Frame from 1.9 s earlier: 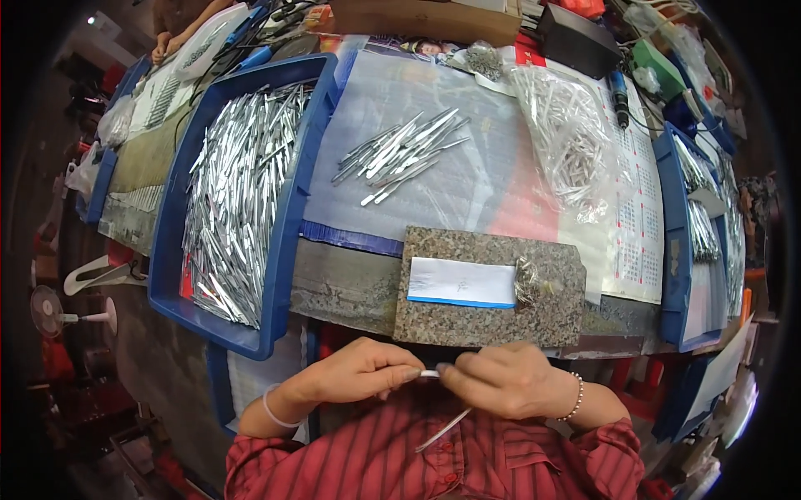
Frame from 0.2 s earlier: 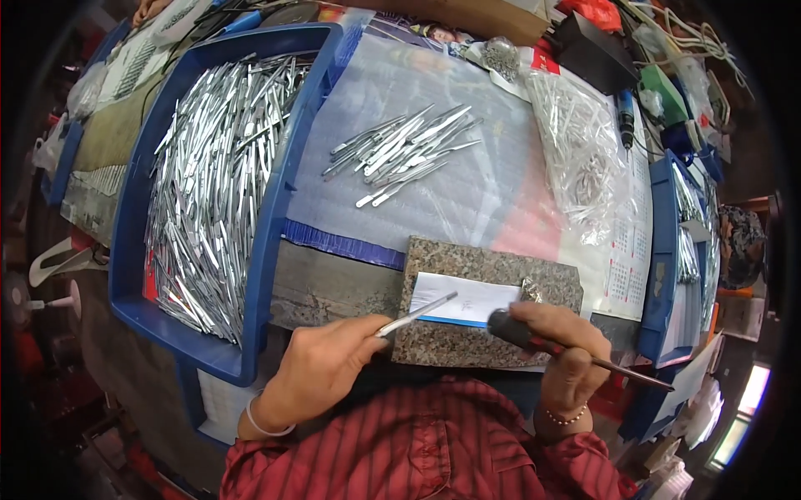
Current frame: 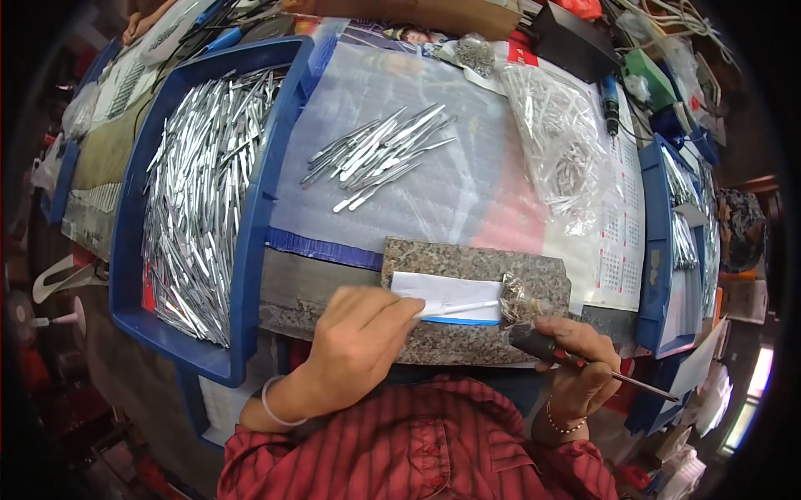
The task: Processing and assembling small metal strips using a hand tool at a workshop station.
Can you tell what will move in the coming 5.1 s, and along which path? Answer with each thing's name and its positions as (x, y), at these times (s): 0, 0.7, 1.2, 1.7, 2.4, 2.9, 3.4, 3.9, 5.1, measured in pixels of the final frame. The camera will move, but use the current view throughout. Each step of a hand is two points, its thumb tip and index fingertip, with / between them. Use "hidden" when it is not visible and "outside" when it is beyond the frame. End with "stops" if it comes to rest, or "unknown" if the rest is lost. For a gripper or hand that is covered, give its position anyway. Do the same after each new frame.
black-handled screwdriver: (582, 364) (524, 335) (492, 330) (532, 386) (578, 347) (521, 358) (509, 372) (475, 385) (417, 404)
slim metal tool with white inlay: (448, 309) (445, 302) (419, 306) (441, 301) (437, 306) (438, 381) (431, 386) (403, 409) hidden
left hand: (404, 324)/(415, 304) (409, 320)/(421, 299) (397, 314)/(400, 303) (401, 314)/(400, 307) (386, 320)/(387, 315) (391, 393)/(392, 391) (390, 396)/(399, 386) (370, 417)/(373, 411) (245, 385)/(243, 380)
right hand: (608, 370)/(554, 335) (469, 322)/(472, 309) (436, 329)/(440, 308) (515, 403)/(480, 329) (552, 332)/(526, 322) (486, 366)/(474, 361) (470, 375)/(464, 368) (439, 395)/(434, 386) (397, 411)/(390, 399)

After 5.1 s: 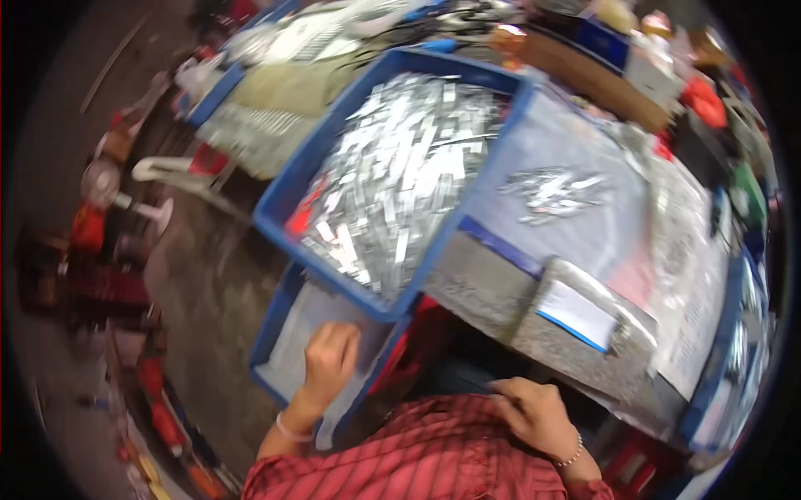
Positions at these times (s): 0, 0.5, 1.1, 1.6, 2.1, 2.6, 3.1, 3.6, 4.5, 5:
black-handled screwdriver: (516, 403) (554, 427) (566, 414) (626, 405) (638, 410) (667, 265) (702, 304) (645, 375) (593, 432) (566, 436)
slim metal tool: hidden hidden hidden (587, 405) (583, 404) (546, 394) (543, 388) (569, 391) (570, 383) (557, 384)
small white strip: hidden hidden hidden hidden hidden hidden (689, 291) (598, 377) (572, 375) (558, 378)
left hand: (358, 336)/(359, 331) (562, 195)/(563, 187) (570, 148)/(563, 146) (578, 412)/(592, 386) (558, 409)/(573, 399) (535, 385)/(538, 379) (530, 370)/(536, 365) (570, 370)/(580, 364) (566, 352)/(575, 354) (560, 359)/(567, 363)
right hand: (496, 404)/(496, 391) (535, 425)/(536, 412) (552, 416)/(555, 402) (592, 408)/(595, 401) (610, 409)/(612, 411) (667, 269)/(666, 260) (680, 295)/(684, 290) (606, 383)/(613, 374) (578, 405)/(586, 388) (552, 411)/(564, 387)

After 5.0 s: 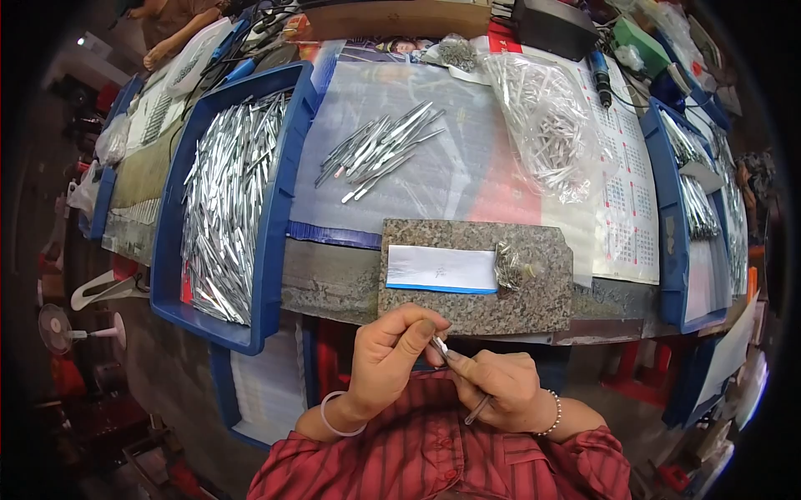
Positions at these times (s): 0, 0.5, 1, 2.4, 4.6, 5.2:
black-handled screwdriver: (486, 400) (459, 419) (545, 343) (573, 339) (485, 309) (521, 277)
slim metal tool: (443, 350) (434, 369) (393, 301) (434, 272) (419, 274) (436, 272)
small white strip: (441, 344) (426, 369) (383, 305) (443, 269) hidden hidden
left hand: (427, 326)/(444, 325) (412, 368)/(427, 369) (364, 315)/(372, 310) (396, 292)/(401, 272) (402, 284)/(402, 274) (400, 280)/(402, 272)
right hand: (460, 376)/(449, 352) (462, 383)/(450, 374) (501, 340)/(480, 301) (605, 348)/(541, 311) (419, 287)/(425, 272) (485, 271)/(484, 264)

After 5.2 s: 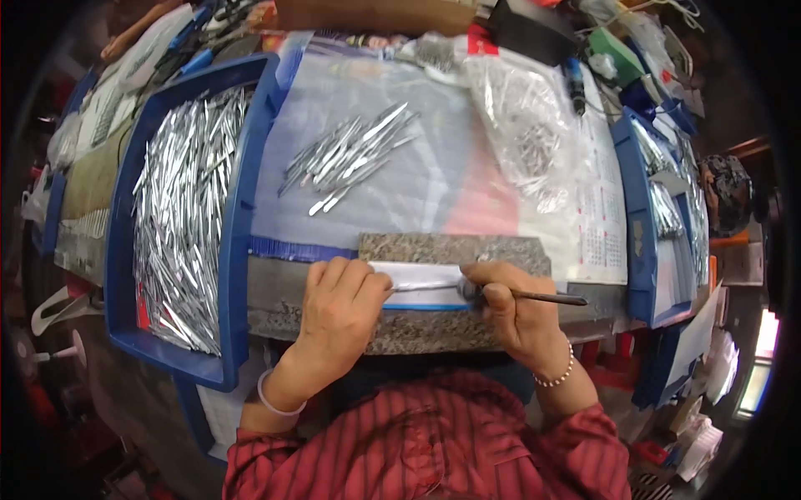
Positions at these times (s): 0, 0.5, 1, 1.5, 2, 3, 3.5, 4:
black-handled screwdriver: (516, 294) (547, 326) (522, 345) (491, 351) (467, 346) (435, 404) (504, 390) (573, 341)
slim metal tool: (421, 287) (443, 355) (434, 367) (418, 388) hidden hidden hidden hidden
small white strip: hidden (429, 358) (426, 369) (409, 390) hidden hidden hidden hidden
left hand: (382, 297)/(385, 289) (384, 367)/(387, 363) (388, 378)/(391, 369) (385, 399)/(385, 393) (201, 372)/(202, 370) (340, 373)/(342, 363) (367, 107)/(364, 105) (493, 334)/(496, 322)
right hand: (479, 289)/(476, 280) (532, 329)/(508, 325) (476, 357)/(476, 352) (454, 368)/(452, 363) (430, 356)/(429, 351) (415, 411)/(409, 404) (480, 397)/(477, 387) (520, 362)/(528, 330)

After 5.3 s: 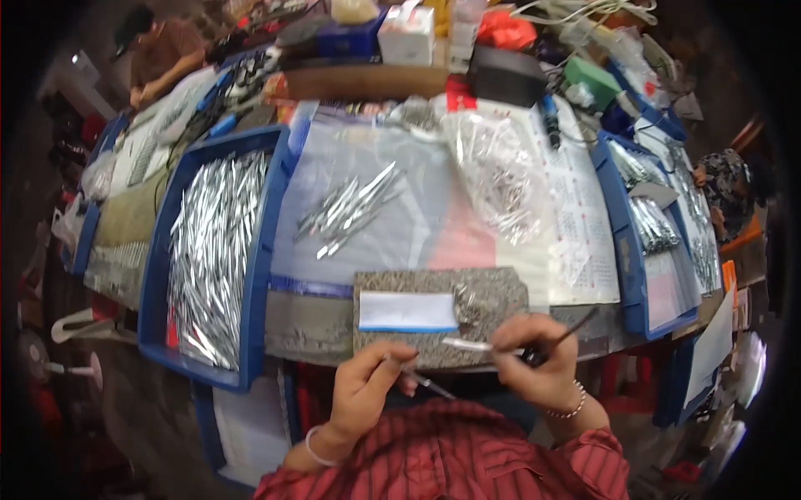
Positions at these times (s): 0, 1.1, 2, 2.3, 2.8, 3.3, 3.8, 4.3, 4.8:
black-handled screwdriver: (554, 341) (465, 419) (502, 356) (459, 319) (443, 326) (519, 334) (456, 331) (424, 326) (471, 309)
slim metal tool: (425, 381) (422, 373) (375, 336) (368, 327) (369, 328) (406, 314) stops
small white strip: (468, 345) (418, 367) (366, 341) (359, 331) (361, 332) (413, 312) hidden hidden hidden
left hand: (392, 360)/(408, 355) (401, 358)/(424, 349) (349, 350)/(362, 349) (342, 336)/(349, 335) (344, 339)/(352, 337) (368, 329)/(371, 314) (384, 329)/(391, 312) (372, 331)/(373, 323) (373, 328)/(373, 320)
right hand: (500, 334)/(504, 328) (443, 397)/(429, 375) (462, 366)/(448, 332) (438, 322)/(423, 308) (394, 327)/(391, 300) (542, 335)/(492, 312) (412, 323)/(415, 313) (384, 329)/(387, 314) (454, 307)/(453, 300)

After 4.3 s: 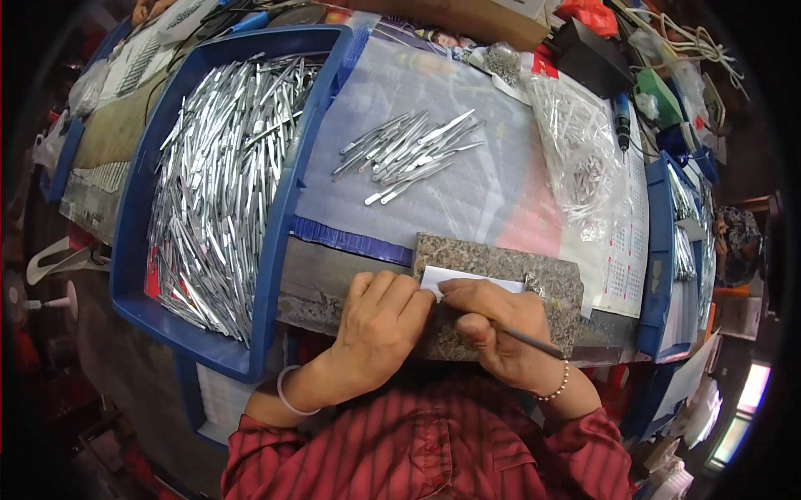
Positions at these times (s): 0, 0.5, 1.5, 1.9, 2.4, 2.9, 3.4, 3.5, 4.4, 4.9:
black-handled screwdriver: (503, 329) (550, 313) (523, 369) (487, 378) (449, 380) (434, 396) (434, 404) (448, 404) (412, 401) (418, 405)
slim metal tool: (461, 302) (462, 300) (447, 383) (428, 393) hidden hidden hidden hidden hidden hidden
small white strip: hidden hidden (442, 384) (425, 395) hidden hidden hidden hidden hidden hidden
left hand: (420, 314)/(424, 305) (418, 307)/(423, 302) (411, 391)/(411, 386) (409, 401)/(407, 392) (216, 349)/(216, 343) (197, 317)/(197, 319) (285, 375)/(283, 369) (273, 358)/(271, 354) (217, 316)/(218, 317) (264, 358)/(263, 362)
right hand: (451, 324)/(457, 306) (535, 309)/(528, 297) (483, 377)/(476, 369) (455, 390)/(448, 381) (423, 388)/(415, 380) (414, 397)/(407, 388) (422, 411)/(415, 401) (435, 411)/(428, 401) (403, 409)/(397, 396) (411, 413)/(404, 401)

